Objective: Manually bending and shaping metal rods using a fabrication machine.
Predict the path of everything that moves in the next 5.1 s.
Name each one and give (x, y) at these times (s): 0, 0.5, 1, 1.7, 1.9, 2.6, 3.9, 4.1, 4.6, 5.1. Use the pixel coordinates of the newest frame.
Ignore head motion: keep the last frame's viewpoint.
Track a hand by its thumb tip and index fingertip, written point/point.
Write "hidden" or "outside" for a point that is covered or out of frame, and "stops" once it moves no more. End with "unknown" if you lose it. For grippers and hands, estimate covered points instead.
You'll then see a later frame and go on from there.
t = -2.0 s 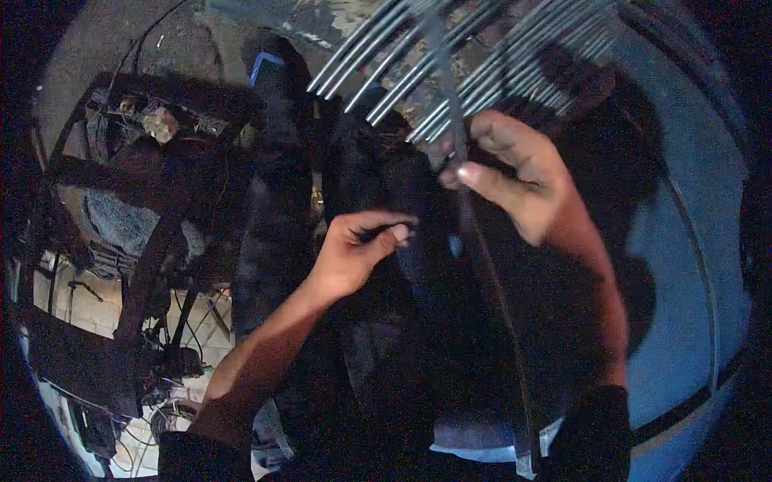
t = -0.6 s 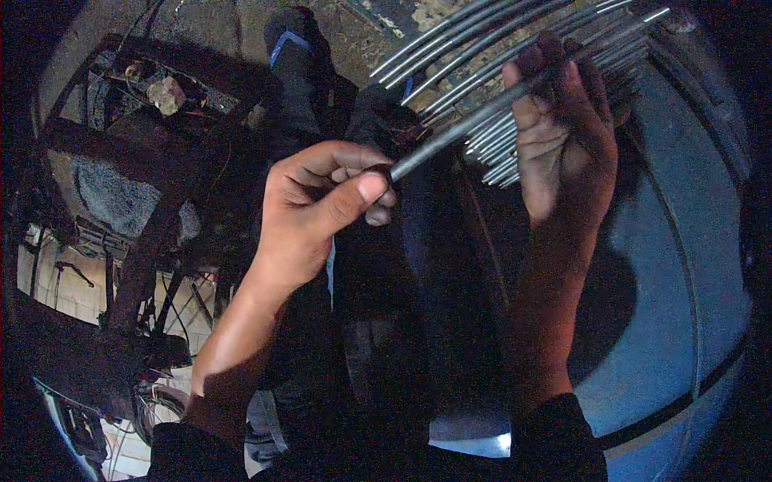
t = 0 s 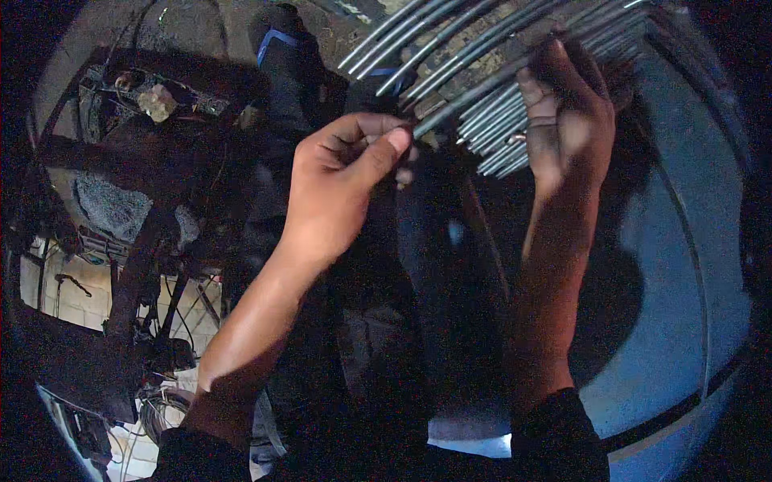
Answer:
straight steel rod with machined ends: (519, 70) (519, 63) (512, 56) (509, 54) (507, 54) (506, 55) (501, 49) (498, 48) (499, 49) (504, 46)
left hand: (405, 135)/(408, 135) (392, 138)/(394, 143) (395, 131)/(394, 131) (404, 130)/(405, 130) (407, 126)/(408, 125) (411, 128)/(415, 130) (407, 125)/(410, 129) stops
right hand: (563, 53)/(557, 36) (556, 55)/(557, 43) (536, 48)/(544, 42) (533, 49)/(541, 43) (535, 49)/(540, 42) (534, 50)/(540, 41) (529, 32)/(536, 37) (527, 28)/(536, 40) (524, 32)/(542, 68) (529, 30)/(542, 54)

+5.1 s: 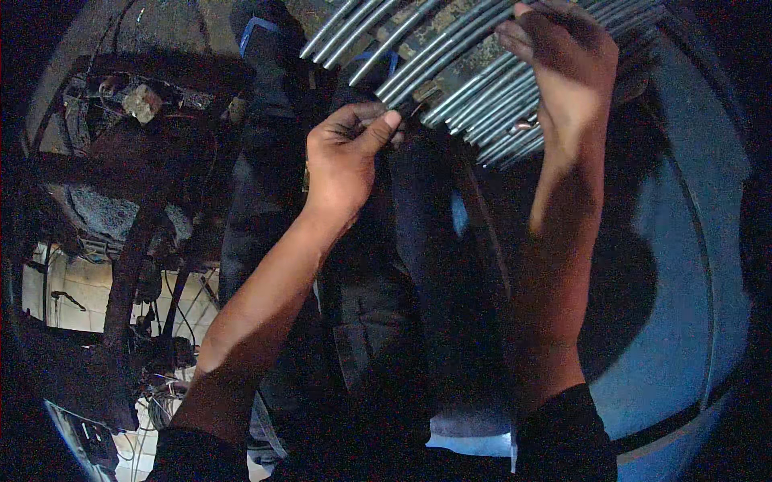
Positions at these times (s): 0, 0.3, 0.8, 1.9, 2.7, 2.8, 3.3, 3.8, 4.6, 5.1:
straight steel rod with machined ends: (499, 20) (496, 21) (494, 21) (486, 15) (489, 12) (491, 13) (489, 12) (483, 15) (482, 11) (493, 28)
left hand: (394, 116)/(393, 117) (395, 119)/(393, 116) (392, 114)/(394, 113) (384, 113)/(384, 111) (384, 113)/(386, 110) (385, 113)/(387, 112) (381, 113)/(382, 110) (379, 112)/(382, 110) (374, 112)/(373, 109) (378, 128)/(375, 121)
right hand: (528, 1)/(545, 29) (529, 0)/(544, 29) outside outside outside/(551, 27) outside/(555, 29) outside/(569, 27) outside outside (517, 8)/(540, 21)

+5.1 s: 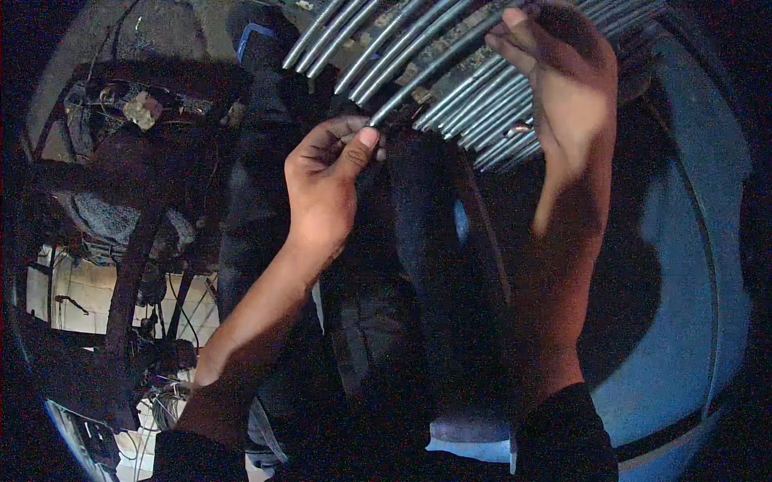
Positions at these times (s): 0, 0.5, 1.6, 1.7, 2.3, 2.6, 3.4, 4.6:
straight steel rod with machined ends: (487, 27) (654, 155) hidden hidden hidden hidden hidden hidden
left hand: (372, 134)/(369, 126) (296, 261)/(296, 236) unknown
right hand: (511, 4)/(536, 17) (669, 179)/(677, 111) unknown

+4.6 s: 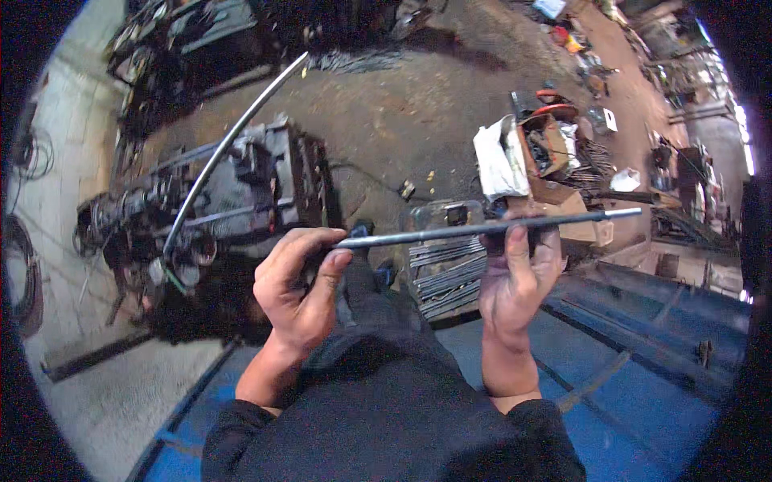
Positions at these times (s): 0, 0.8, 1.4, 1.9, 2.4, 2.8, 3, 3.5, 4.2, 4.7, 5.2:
straight steel rod with machined ends: (489, 228) (361, 206) (354, 187) (345, 179) (340, 169) (336, 165) (336, 164) (332, 161) (264, 181) stops
long steel vise screw handle: (224, 145) (224, 145) (224, 145) (224, 145) (224, 145) (224, 145) (224, 145) (224, 145) (255, 157) (270, 174) (263, 197)
left hand: (342, 249)/(334, 232) (228, 223)/(226, 217) (226, 196)/(222, 198) unknown
right hand: (517, 228)/(526, 210) (349, 186)/(361, 179) (347, 169)/(356, 165) (336, 164)/(343, 161) (327, 158)/(333, 154) (323, 154)/(326, 149) (323, 153)/(326, 148) (312, 153)/(320, 149) (305, 181)/(310, 180) (282, 109)/(268, 90) (320, 137)/(312, 119)

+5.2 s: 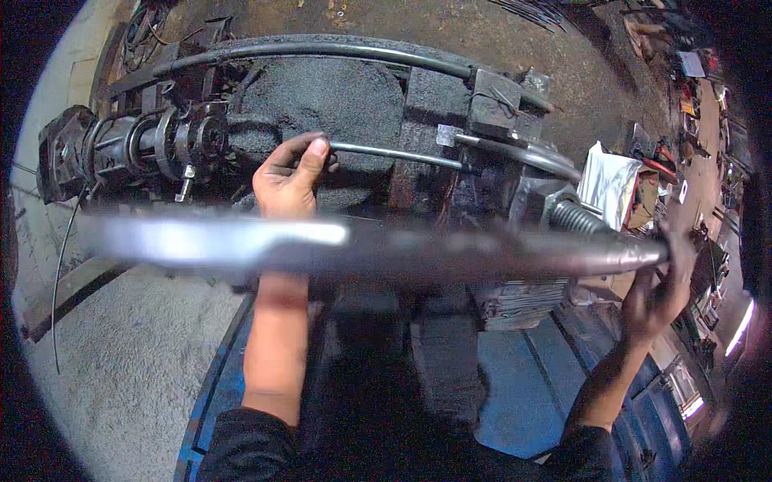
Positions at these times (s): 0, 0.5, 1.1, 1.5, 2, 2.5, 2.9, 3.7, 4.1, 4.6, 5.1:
long steel vise screw handle: (482, 251) (508, 221) (500, 148) (570, 288) (566, 144) (544, 167) (522, 196) (519, 177) (496, 181) (483, 186) (566, 222)
left hand: (323, 144)/(322, 139) (321, 139)/(321, 132) (319, 141)/(319, 134) (317, 145)/(315, 137) (325, 127)/(323, 118) (555, 367)/(542, 321) (579, 330)/(558, 330) (556, 338)/(524, 336) (523, 340)/(501, 339) (458, 357)/(440, 343) (512, 347)/(482, 342)
right hand: (650, 254)/(668, 227) (613, 362)/(639, 344) (619, 337)/(652, 303) (516, 434)/(517, 408) (559, 406)/(598, 315) (462, 12)/outside outside outside outside outside (514, 284)/(479, 277)

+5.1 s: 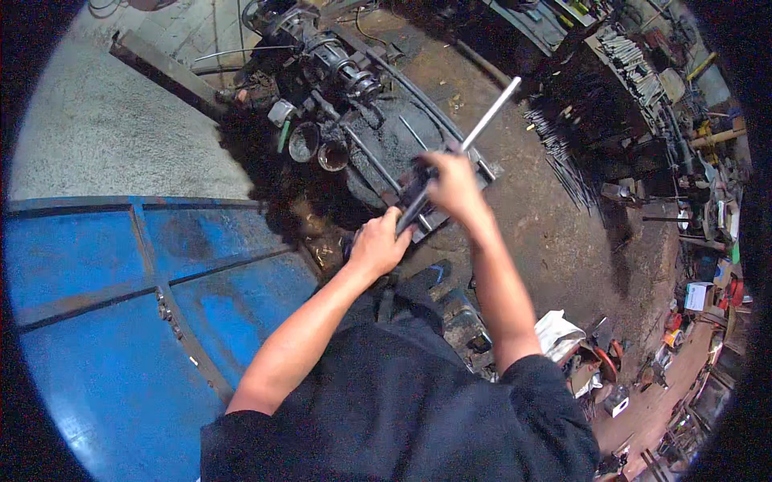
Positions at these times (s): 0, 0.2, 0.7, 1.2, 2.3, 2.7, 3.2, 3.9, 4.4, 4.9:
thin metal lever rod: (241, 49) (241, 49) (241, 49) (248, 51) (258, 24) (256, 24) (251, 20) outside (257, 27) outside
dark spoked pulley wheel: hidden hidden (249, 10) (249, 10) (267, 16) (265, 13) (265, 12) (269, 13) (265, 10) (259, 6)
left hand: (409, 227)/(398, 217) (360, 217)/(360, 210) (247, 67)/(244, 58) (238, 57)/(241, 51) (277, 4)/outside (269, 7)/outside (278, 1)/outside (281, 6)/(285, 0) (268, 9)/(271, 4) outside
right hand: (426, 178)/(418, 160) (357, 209)/(353, 193) (268, 52)/(268, 63) (272, 47)/(266, 49) (268, 24)/(279, 22) (264, 24)/(280, 23) (253, 34)/(265, 26) outside (260, 37)/(270, 35) (262, 6)/(264, 10)

